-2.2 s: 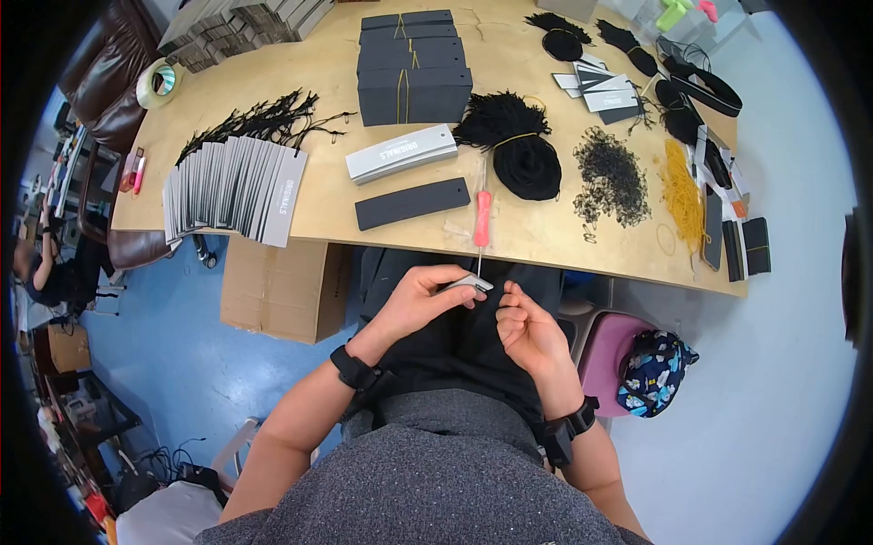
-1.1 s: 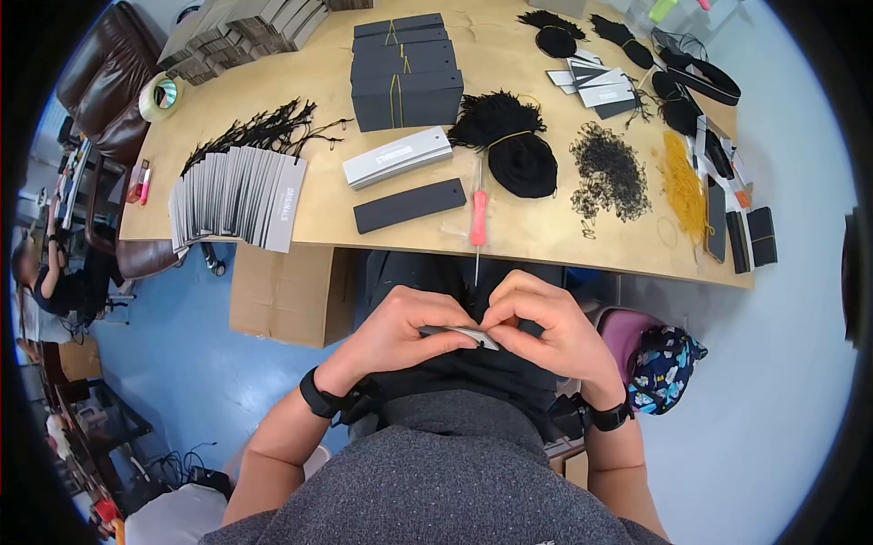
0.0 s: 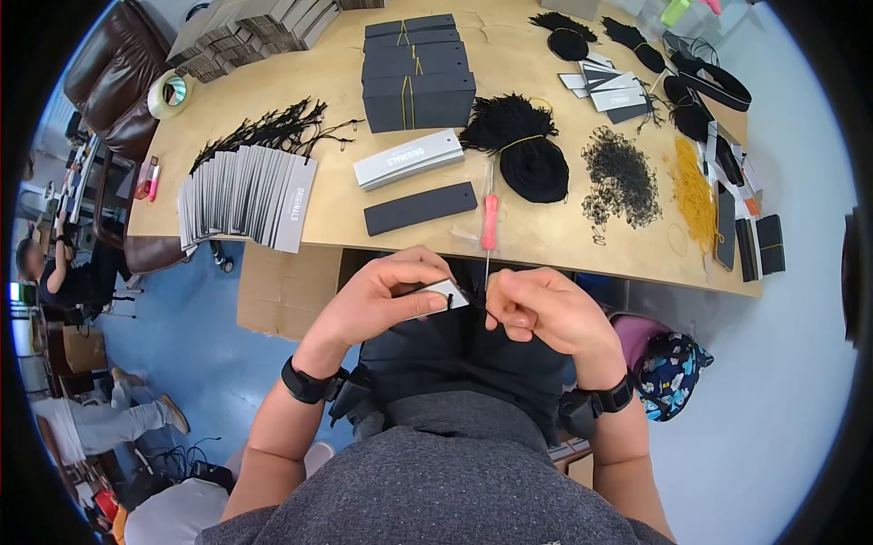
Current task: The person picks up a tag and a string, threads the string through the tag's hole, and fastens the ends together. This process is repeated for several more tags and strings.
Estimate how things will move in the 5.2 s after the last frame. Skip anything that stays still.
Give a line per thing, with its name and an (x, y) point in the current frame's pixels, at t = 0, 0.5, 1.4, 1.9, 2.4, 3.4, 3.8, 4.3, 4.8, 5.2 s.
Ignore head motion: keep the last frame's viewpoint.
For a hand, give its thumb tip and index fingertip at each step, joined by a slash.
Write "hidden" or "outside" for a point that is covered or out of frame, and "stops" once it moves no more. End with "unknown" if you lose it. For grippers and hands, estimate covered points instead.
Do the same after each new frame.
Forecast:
light gray hang tag: (439, 294) (444, 294) (445, 300) (397, 302) (298, 185) (298, 207) stops
black string: (472, 302) (463, 302) (510, 290) (411, 195) (335, 130) stops
black string: hidden hidden hidden hidden hidden hidden (493, 245) (507, 249) (503, 269) (505, 262)
left hand: (445, 302)/(456, 288) (449, 304)/(462, 289) (440, 309)/(465, 280) (381, 306)/(417, 264) (296, 189)/(291, 158) (498, 240)/(512, 226) (501, 208)/(521, 220) (504, 260)/(515, 265) (495, 288)/(500, 281) (494, 268)/(501, 263)
right hand: (510, 267)/(494, 306) (468, 320)/(470, 302) (546, 284)/(552, 277) (519, 308)/(518, 287) (527, 280)/(525, 262) (540, 190)/(546, 185) (490, 305)/(494, 297) (526, 264)/(532, 238) (511, 257)/(508, 259) (517, 277)/(515, 246)

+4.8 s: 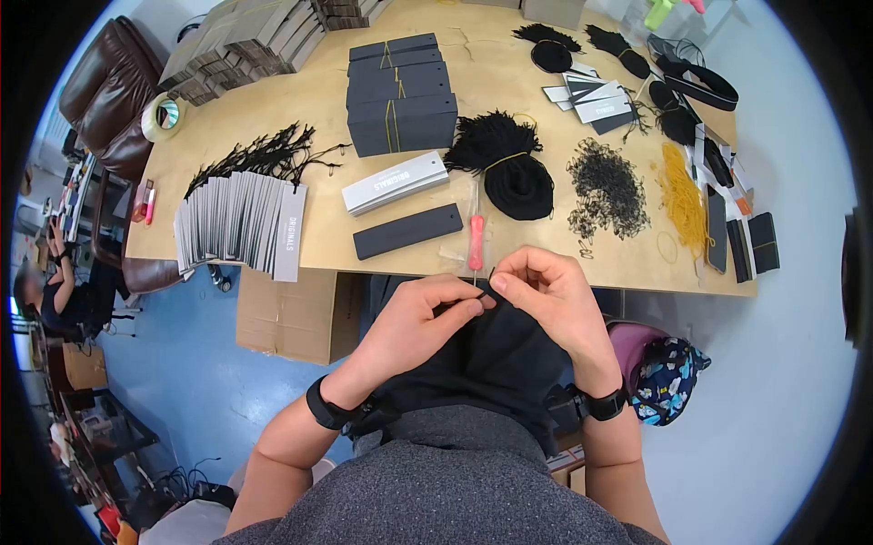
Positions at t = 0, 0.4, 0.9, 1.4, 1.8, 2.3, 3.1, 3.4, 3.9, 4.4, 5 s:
small black safety pin: hidden hidden hidden hidden hidden (588, 254) (504, 292) (495, 296) (495, 295) hidden hidden
left hand: (481, 308)/(486, 301) (479, 289)/(486, 284) (476, 305)/(479, 302) (468, 296)/(476, 292) (477, 302)/(483, 279) (485, 306)/(488, 302) (478, 290)/(483, 284) (479, 293)/(484, 287) (479, 296)/(484, 292) (459, 289)/(465, 288) (463, 287)/(475, 292)
right hand: (495, 278)/(493, 279) (501, 297)/(498, 267) (497, 300)/(498, 288) (498, 310)/(496, 274) (501, 306)/(509, 298) (600, 262)/(603, 256) (509, 286)/(501, 302) (501, 289)/(496, 306) (504, 302)/(507, 291) (518, 291)/(524, 284) (527, 279)/(531, 280)

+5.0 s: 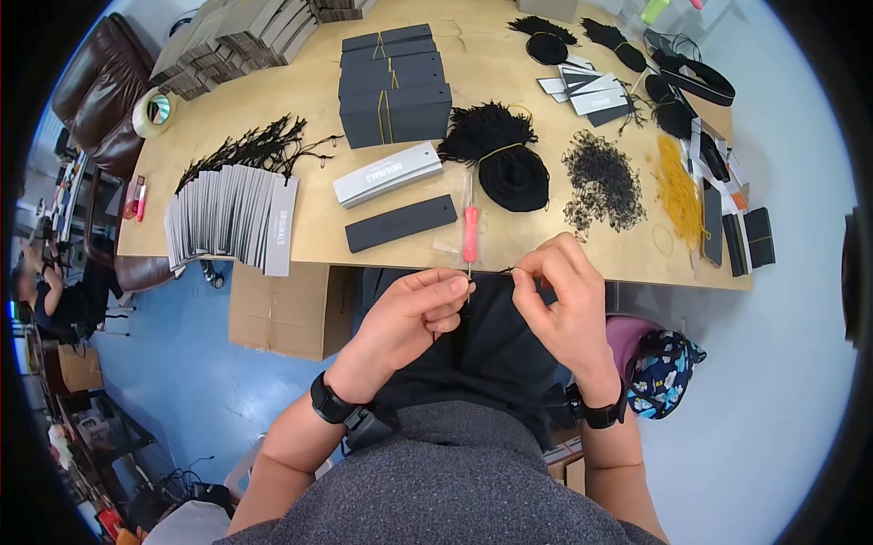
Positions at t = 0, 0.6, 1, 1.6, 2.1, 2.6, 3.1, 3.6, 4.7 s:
black string: (496, 274) (491, 270) (487, 289) (483, 298) (476, 296) (475, 291) (485, 291) (498, 284) (491, 295)
left hand: (458, 280)/(470, 284) (461, 280)/(475, 287) (476, 297)/(483, 279) (473, 294)/(483, 294) (467, 304)/(466, 295) (466, 297)/(467, 293) (468, 301)/(479, 291) (460, 296)/(474, 280) (407, 170)/(398, 148)
right hand: (523, 271)/(527, 272) (515, 273)/(522, 272) (493, 296)/(503, 292) (503, 296)/(495, 280) (491, 308)/(488, 291) (486, 304)/(493, 291) (498, 297)/(502, 289) (526, 292)/(533, 283) (503, 303)/(505, 296)

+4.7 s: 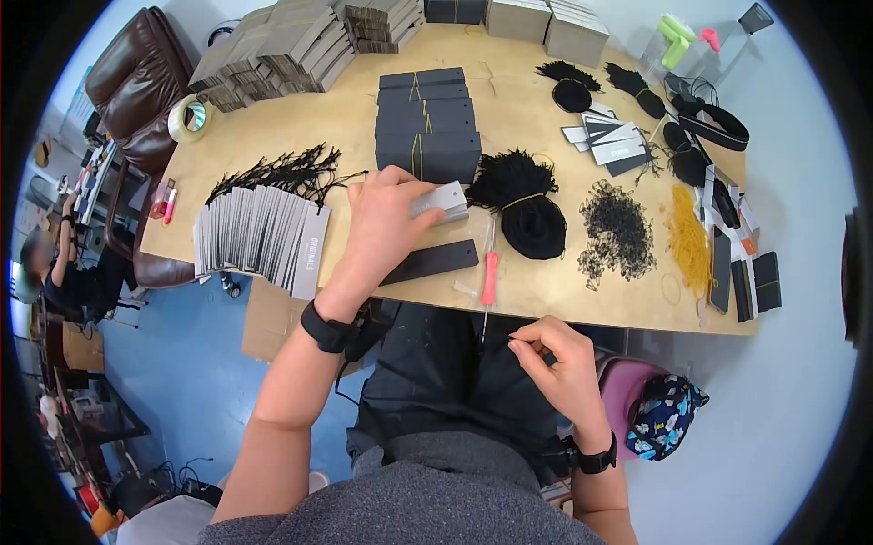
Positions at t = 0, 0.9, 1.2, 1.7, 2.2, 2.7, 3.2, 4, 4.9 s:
black string: (505, 337) (517, 344) (523, 343) (495, 354) (485, 354) (494, 347) (496, 356) (484, 376) (478, 357)
light gray hang tag: (434, 199) (455, 284) (458, 343) (464, 347) (465, 343) (468, 336) (469, 334) (464, 369) (443, 352)
left hand: (435, 212)/(428, 191) (447, 300)/(448, 270) (457, 360)/(465, 326) (467, 359)/(474, 337) (469, 358)/(479, 343) (467, 345)/(476, 326) (474, 343)/(484, 332) (470, 378)/(478, 367) (454, 360)/(462, 346)
right hand: (515, 344)/(518, 338) (524, 351)/(528, 345) (532, 349)/(535, 343) (509, 364)/(512, 356) (501, 364)/(504, 357) (500, 352)/(505, 351) (506, 365)/(512, 361) (483, 384)/(489, 386) (493, 366)/(491, 378)

